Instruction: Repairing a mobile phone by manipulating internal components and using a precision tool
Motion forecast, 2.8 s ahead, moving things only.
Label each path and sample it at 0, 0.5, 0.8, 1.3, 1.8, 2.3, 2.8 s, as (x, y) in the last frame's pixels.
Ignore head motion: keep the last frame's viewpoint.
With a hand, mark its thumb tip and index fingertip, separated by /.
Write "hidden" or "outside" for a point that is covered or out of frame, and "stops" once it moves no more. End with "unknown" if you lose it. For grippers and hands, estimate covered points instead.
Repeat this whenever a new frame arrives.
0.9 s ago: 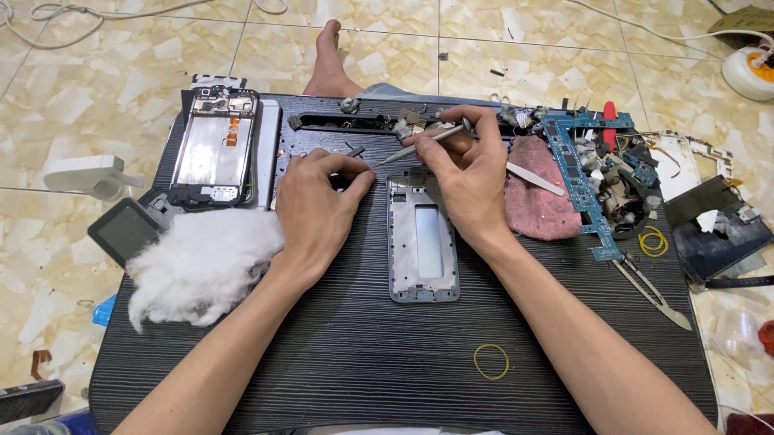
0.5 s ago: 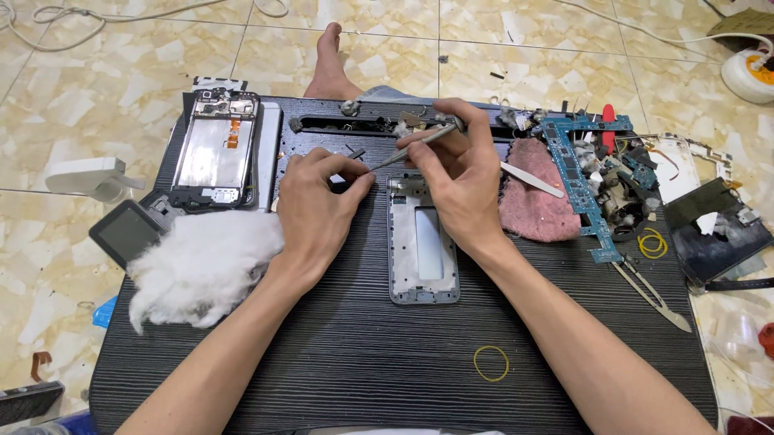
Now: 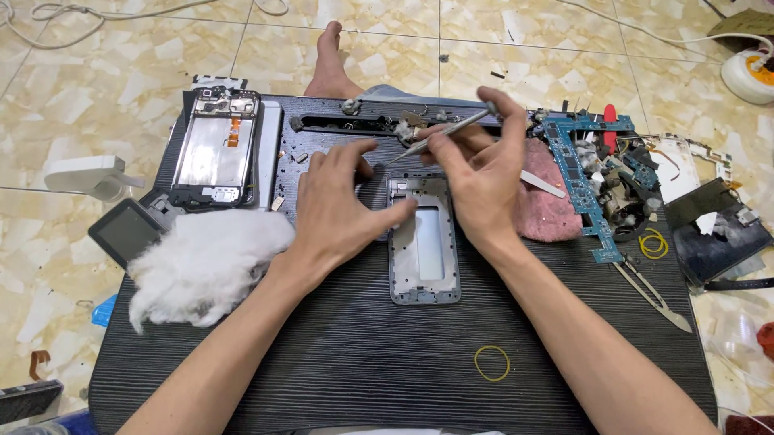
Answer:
silver precision screwdriver: (443, 134) (462, 139) (454, 142) (440, 146) (420, 141) stops
gray phone midframe with rectangular cutout: (423, 240) (419, 231) stops
left hand: (410, 206)/(376, 146) (412, 202)/(379, 173) stops
right hand: (431, 138)/(483, 87) (453, 138)/(500, 87) (441, 140)/(490, 82) (430, 146)/(469, 85) (410, 152)/(421, 93) (399, 148)/(420, 102) (419, 154)/(432, 95)

